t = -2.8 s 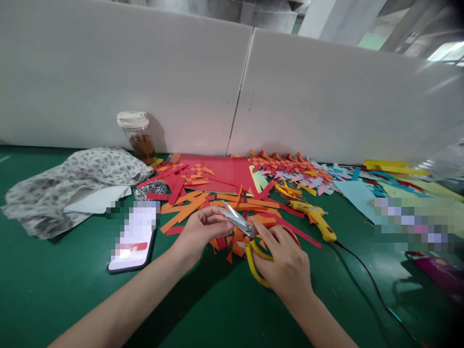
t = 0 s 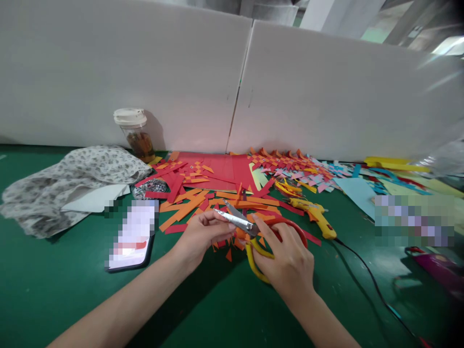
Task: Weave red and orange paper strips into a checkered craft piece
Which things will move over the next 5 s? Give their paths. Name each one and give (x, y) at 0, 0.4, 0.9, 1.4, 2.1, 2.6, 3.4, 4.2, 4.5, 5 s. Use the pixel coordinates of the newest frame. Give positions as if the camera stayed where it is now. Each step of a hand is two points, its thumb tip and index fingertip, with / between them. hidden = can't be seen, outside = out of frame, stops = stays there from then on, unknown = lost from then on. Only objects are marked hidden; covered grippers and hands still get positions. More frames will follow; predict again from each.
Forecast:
scissors with yellow and red handles: (255, 232) (255, 232) (254, 232) (254, 233) (255, 232) (256, 231) (255, 232) (271, 221) (268, 233) (264, 216)
long orange paper strip: (240, 238) (240, 237) (239, 238) (240, 238) (240, 239) (239, 239) (236, 239) (224, 233) (227, 242) (230, 232)
left hand: (236, 228)/(229, 223) (236, 228)/(228, 223) (237, 226)/(228, 214) (238, 226)/(229, 214) (239, 226)/(229, 213) (237, 227)/(227, 213) (235, 226)/(227, 215) (227, 218)/(223, 211) (227, 211)/(227, 215) (216, 205)/(227, 203)
right hand: (255, 238)/(255, 216) (252, 238)/(254, 217) (252, 239)/(253, 217) (254, 240)/(252, 217) (253, 238)/(255, 217) (257, 236)/(257, 216) (256, 236)/(256, 217) (259, 229)/(266, 213) (251, 237)/(256, 223) (269, 225)/(271, 206)

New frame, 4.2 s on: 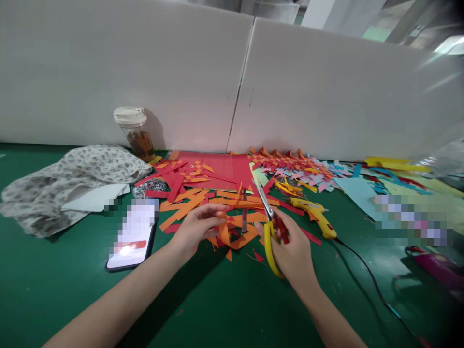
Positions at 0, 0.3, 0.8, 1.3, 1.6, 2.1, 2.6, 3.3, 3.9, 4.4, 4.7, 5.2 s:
scissors with yellow and red handles: (271, 220) (268, 233) (265, 216) stops
long orange paper strip: (225, 233) (227, 242) (230, 232) (256, 276) (247, 233) (243, 238) (239, 239) (241, 272) (244, 250) (255, 239) (251, 237) (242, 237)
red and orange checkered woven piece: (212, 233) (212, 233) (212, 233) (212, 233) (212, 233) (212, 233) (212, 233) (212, 233) (213, 219) (194, 179) (207, 194) (216, 201)
left hand: (227, 218)/(223, 210) (228, 210)/(227, 215) (217, 204)/(227, 203) (227, 213)/(233, 216) (238, 224)/(234, 226) (237, 219)/(231, 219) (237, 222)/(229, 222) (244, 251)/(247, 252) (202, 221)/(191, 213) (194, 190)/(190, 192) (206, 206)/(206, 203) (211, 207)/(205, 204)
right hand: (259, 228)/(266, 212) (252, 237)/(256, 223) (270, 225)/(272, 206) (242, 258)/(235, 262) (244, 244)/(249, 259) (239, 247)/(254, 262) (242, 241)/(245, 248) (239, 256)/(251, 250) (245, 240)/(252, 236) (267, 222)/(269, 222) (246, 244)/(246, 238) (277, 219)/(268, 206)

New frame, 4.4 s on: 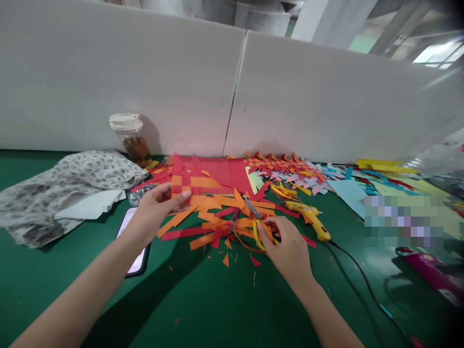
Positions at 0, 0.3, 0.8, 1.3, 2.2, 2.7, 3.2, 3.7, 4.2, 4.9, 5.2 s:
long orange paper strip: (250, 244) (246, 242) (236, 242) stops
red and orange checkered woven piece: (190, 186) (202, 201) (212, 207) (223, 219) (221, 234) (221, 232) (222, 230) (223, 231) (219, 230) stops
yellow hot glue gun: (309, 215) (309, 215) (309, 215) (306, 211) (312, 199) (304, 200) (297, 201) (291, 200) (265, 210) stops
left hand: (190, 196)/(186, 198) (202, 212)/(202, 209) (207, 213)/(201, 210) (217, 221)/(211, 222) (217, 226)/(211, 234) (219, 224)/(217, 228) (215, 232)/(216, 224) (216, 237)/(215, 229) (138, 186)/(137, 193) (173, 181)/(175, 179) (143, 180)/(142, 183)
right hand: (262, 226)/(264, 226) (242, 248)/(242, 242) (271, 223)/(262, 210) (302, 216)/(313, 210) (309, 205)/(326, 202) (301, 208)/(317, 202) (292, 210)/(310, 203) (285, 212)/(306, 200) (262, 223)/(278, 208) stops

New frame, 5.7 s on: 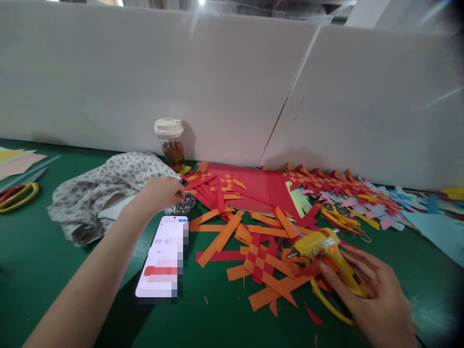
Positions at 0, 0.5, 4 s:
left hand: (180, 196)/(181, 202) (186, 194)/(185, 198) (205, 197)/(205, 202)

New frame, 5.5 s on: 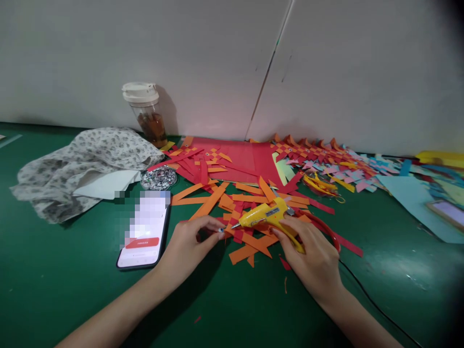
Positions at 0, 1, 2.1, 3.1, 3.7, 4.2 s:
small googly eye: (220, 231) (221, 232) hidden hidden (138, 170) hidden
left hand: (221, 233)/(224, 231) (222, 234)/(225, 232) (169, 182)/(168, 183) (140, 177)/(144, 175) (147, 172)/(148, 176) (142, 179)/(145, 184)
right hand: (282, 232)/(281, 221) (276, 231)/(283, 219) (271, 231)/(286, 214) stops

